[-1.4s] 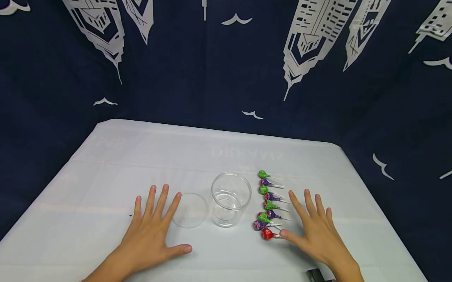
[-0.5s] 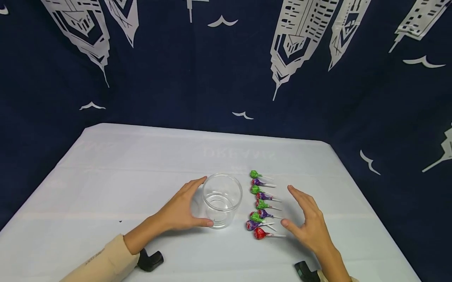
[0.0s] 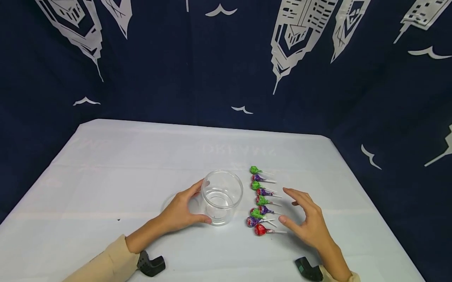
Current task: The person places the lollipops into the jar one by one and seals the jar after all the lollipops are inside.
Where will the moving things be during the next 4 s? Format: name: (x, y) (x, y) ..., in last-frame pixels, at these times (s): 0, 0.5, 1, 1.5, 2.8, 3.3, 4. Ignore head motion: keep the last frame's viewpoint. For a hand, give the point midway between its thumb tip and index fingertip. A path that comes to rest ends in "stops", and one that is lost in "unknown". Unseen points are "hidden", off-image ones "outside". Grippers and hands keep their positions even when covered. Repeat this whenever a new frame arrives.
red lollipop: (262, 230) (262, 230) (262, 230) (262, 231) (263, 227) (264, 219) (262, 210)
right hand: (285, 203) (280, 224) (285, 235) (283, 237) (285, 229) (285, 224) (284, 214)

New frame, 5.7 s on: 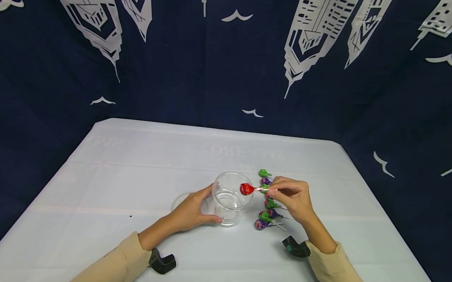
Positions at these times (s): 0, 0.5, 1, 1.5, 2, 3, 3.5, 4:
red lollipop: (249, 189) (240, 195) (237, 212) stops
right hand: (271, 192) (262, 193) (264, 196) (277, 203) (281, 208) (281, 228) stops

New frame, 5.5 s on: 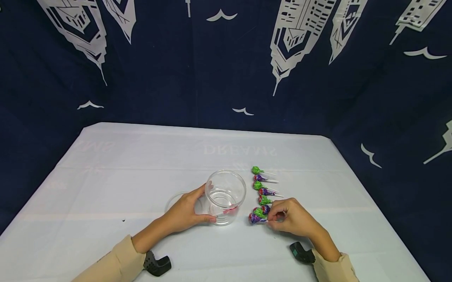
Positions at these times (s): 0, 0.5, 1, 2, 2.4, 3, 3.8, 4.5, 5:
purple lollipop: (256, 219) (256, 216) (259, 209) (259, 192) (254, 188) (243, 186) (214, 209) stops
right hand: (274, 224) (274, 222) (278, 214) (278, 197) (273, 190) (262, 186) (253, 192) (266, 198) (269, 203)

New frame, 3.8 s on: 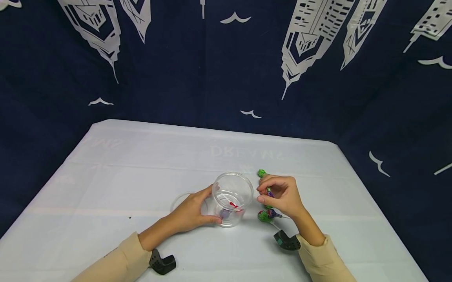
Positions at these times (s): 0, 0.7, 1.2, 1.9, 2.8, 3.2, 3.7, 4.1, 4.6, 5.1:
green lollipop: (265, 217) (265, 217) (265, 217) (265, 217) (265, 217) (265, 216) (265, 219) (265, 218) (266, 213) (272, 203)
right hand: (262, 195) (274, 201) (277, 207) (278, 219) (279, 227) (279, 227) (281, 228) (281, 226) (284, 221) (288, 210)

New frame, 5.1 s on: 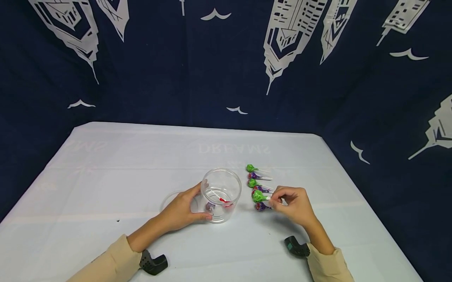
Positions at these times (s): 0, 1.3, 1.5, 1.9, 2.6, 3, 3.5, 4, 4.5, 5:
green lollipop: (260, 197) (250, 183) (246, 183) (236, 183) (215, 214) stops
right hand: (275, 203) (265, 187) (262, 186) (251, 185) (260, 197) (269, 202) (276, 205) (278, 208) stops

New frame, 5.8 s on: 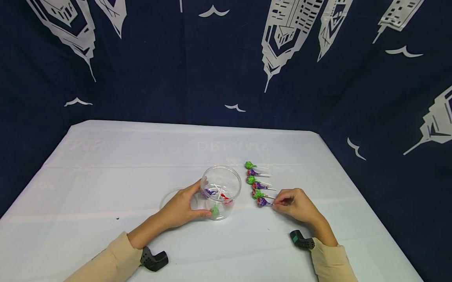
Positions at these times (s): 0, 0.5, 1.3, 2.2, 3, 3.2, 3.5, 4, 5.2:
purple lollipop: (263, 202) (265, 197) (265, 187) (255, 181) (239, 180) (233, 185) (215, 195) stops
right hand: (278, 207) (281, 202) (281, 195) (271, 184) (256, 181) (250, 183) (251, 187) (255, 191) (272, 195)

